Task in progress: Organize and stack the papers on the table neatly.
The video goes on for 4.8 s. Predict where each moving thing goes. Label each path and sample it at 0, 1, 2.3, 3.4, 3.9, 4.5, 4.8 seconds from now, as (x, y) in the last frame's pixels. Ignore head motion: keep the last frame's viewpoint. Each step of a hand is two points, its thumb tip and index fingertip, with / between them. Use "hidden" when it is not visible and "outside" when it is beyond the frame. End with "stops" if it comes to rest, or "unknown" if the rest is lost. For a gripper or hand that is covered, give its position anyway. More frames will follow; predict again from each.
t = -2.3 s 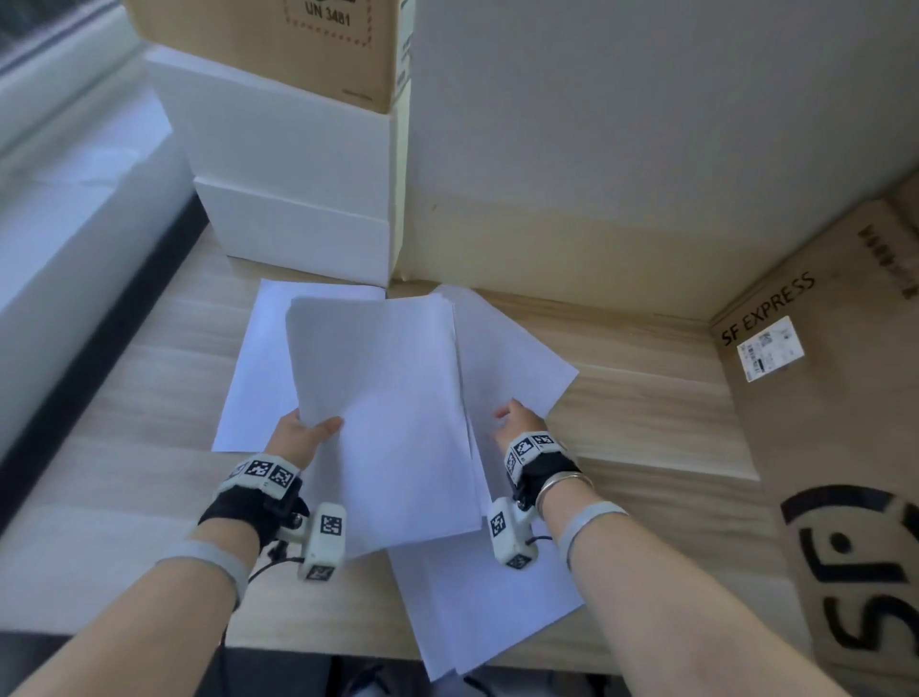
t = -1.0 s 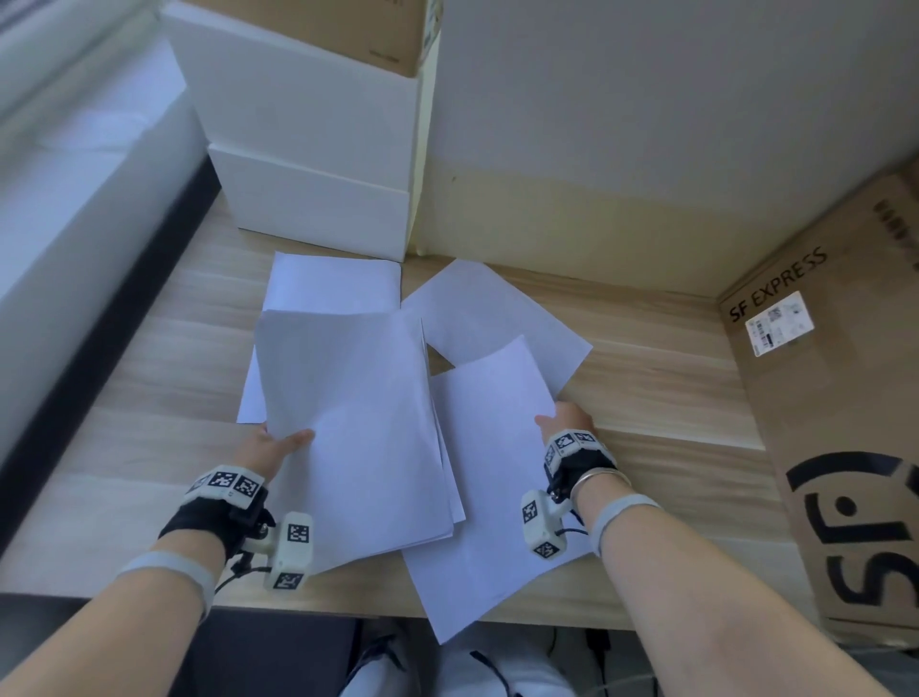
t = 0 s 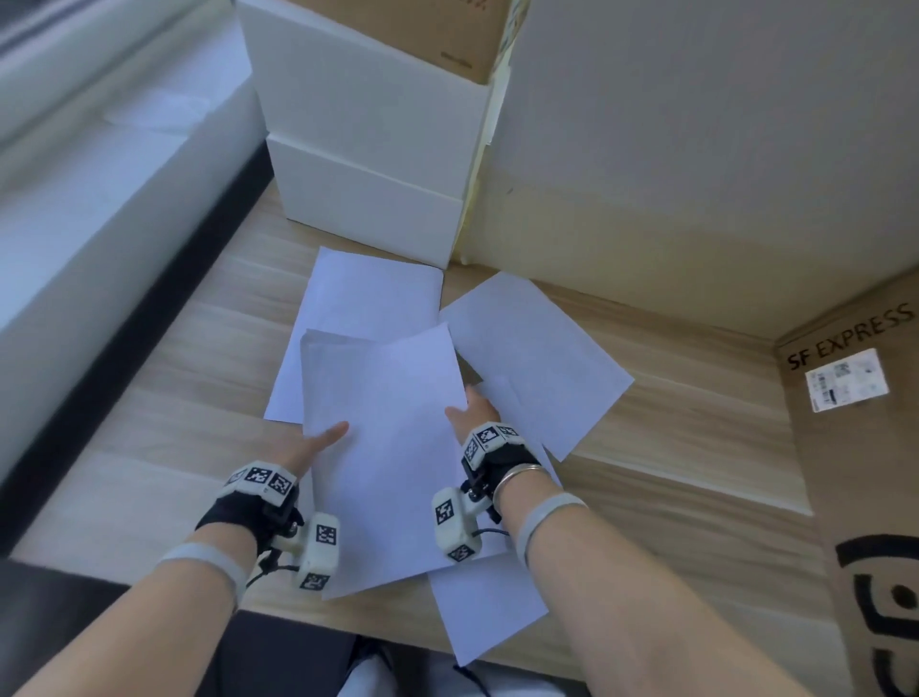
stack of white papers: (388, 453) (376, 436) (392, 419) (383, 422) (307, 414) (386, 442) (437, 457)
white paper sheet: (488, 575) (500, 485) hidden hidden hidden hidden hidden
white paper sheet: (538, 359) (538, 359) (527, 395) hidden hidden hidden hidden
white paper sheet: (362, 309) (362, 309) (362, 309) (362, 309) (380, 284) (515, 415) (587, 434)
left hand: (353, 423)/(333, 434) (330, 423)/(315, 416) (351, 403)/(339, 397) (353, 413)/(329, 410) (259, 411)/(242, 411) (341, 434)/(324, 428) (402, 433)/(380, 435)
right hand: (453, 408)/(454, 393) (500, 429)/(522, 421) (569, 364)/(583, 356) (431, 385)/(443, 377) (404, 368)/(397, 363) (550, 431)/(548, 441) (576, 468)/(599, 437)

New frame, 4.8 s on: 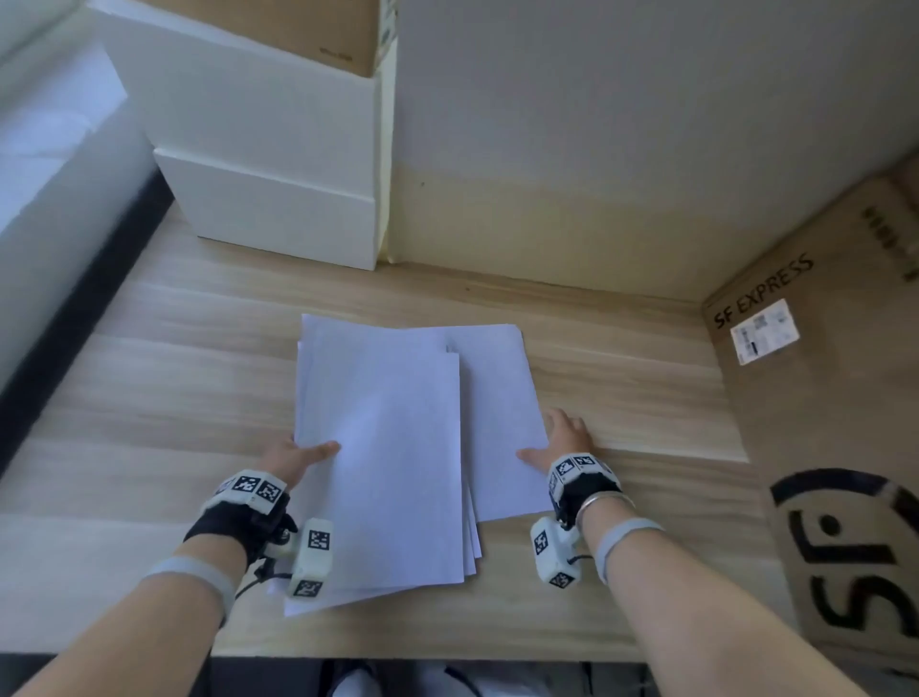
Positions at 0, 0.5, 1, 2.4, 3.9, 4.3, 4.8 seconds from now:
stack of white papers: (381, 463) (400, 455) (414, 447) (510, 281) (520, 284) (507, 289) (491, 324)
white paper sheet: (495, 420) (503, 409) (525, 399) hidden hidden hidden hidden
left hand: (339, 444)/(319, 448) (362, 441)/(343, 436) (382, 431)/(356, 429) (464, 309)/(452, 306) (441, 313)/(393, 261) (436, 304)/(419, 289) (440, 334)/(423, 324)
right hand: (521, 452)/(543, 418) (523, 454)/(548, 429) (587, 402)/(580, 397) (573, 330)/(574, 318) (559, 230)/(561, 233) (598, 289)/(606, 281) (546, 372)/(564, 360)

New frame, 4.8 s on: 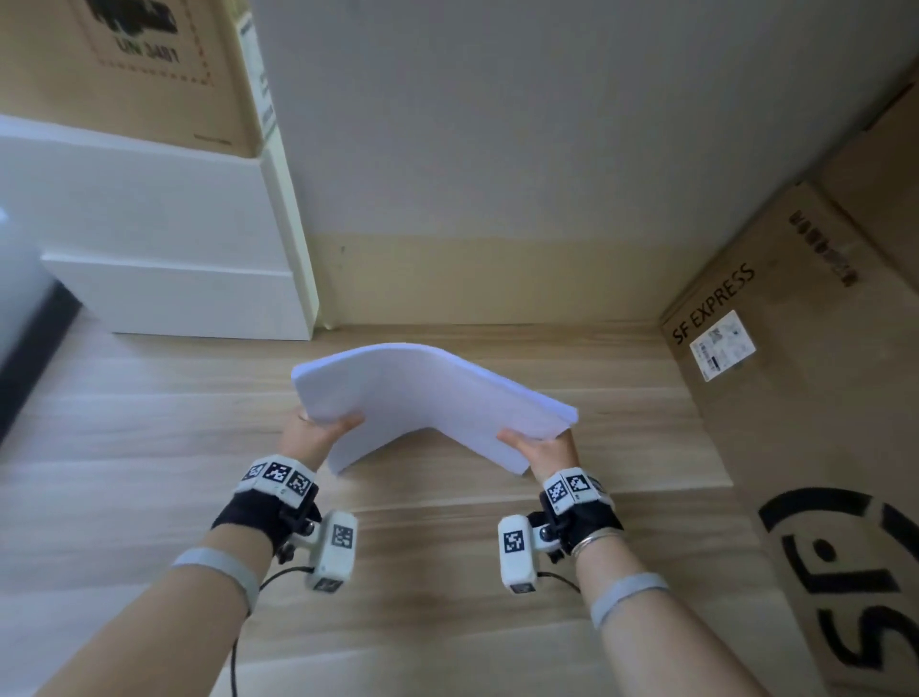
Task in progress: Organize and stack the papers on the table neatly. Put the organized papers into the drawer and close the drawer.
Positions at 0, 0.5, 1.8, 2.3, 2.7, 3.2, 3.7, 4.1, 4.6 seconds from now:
stack of white papers: (428, 391) (422, 387) (440, 378) (446, 376) (439, 370) (411, 496) (399, 592) outside outside
left hand: (370, 414)/(355, 401) (354, 408)/(339, 401) (402, 379)/(390, 353) (412, 395)/(393, 380) (395, 387)/(392, 381) (374, 494)/(361, 491) (361, 594)/(338, 602) outside outside
right hand: (496, 431)/(512, 418) (493, 419)/(506, 421) (485, 375)/(498, 353) (477, 393)/(497, 382) (480, 385)/(493, 386) (452, 459)/(476, 463) (440, 542)/(484, 516) (423, 656)/(462, 609) outside

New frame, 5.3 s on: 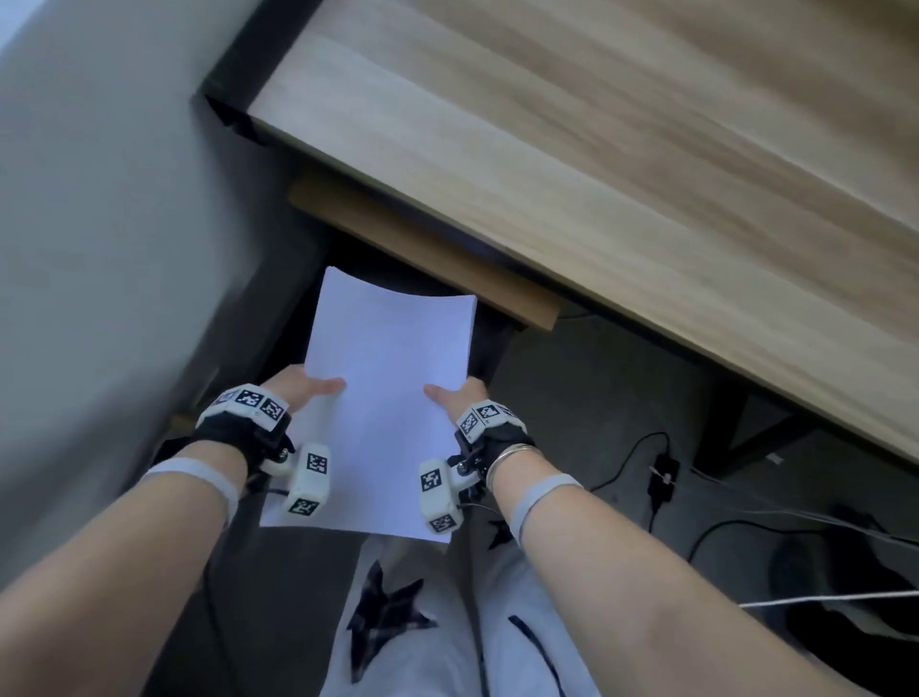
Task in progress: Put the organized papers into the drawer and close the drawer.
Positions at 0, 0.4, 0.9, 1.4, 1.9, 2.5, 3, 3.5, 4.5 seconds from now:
stack of white papers: (381, 405) (393, 364) (419, 347) (427, 348) (419, 348) (419, 348) (419, 348) (419, 348) hidden
dark drawer with wooden front: (266, 438) (266, 438) (266, 438) (266, 438) (266, 438) (355, 406) (369, 386) (393, 318) (425, 273)
left hand: (347, 384)/(331, 383) (363, 339)/(326, 332) (390, 320)/(364, 326) (398, 315)/(387, 311) (372, 319)/(365, 310) (297, 477)/(260, 440) (317, 451)/(301, 447) (368, 337)/(361, 353) (414, 275)/(415, 270)
right hand: (423, 386)/(456, 388) (451, 374)/(475, 347) (459, 360)/(479, 343) (458, 363)/(453, 357) (469, 326)/(447, 320) (588, 210)/(588, 170) (586, 210)/(594, 163) (583, 211)/(592, 163) (579, 214)/(590, 166)

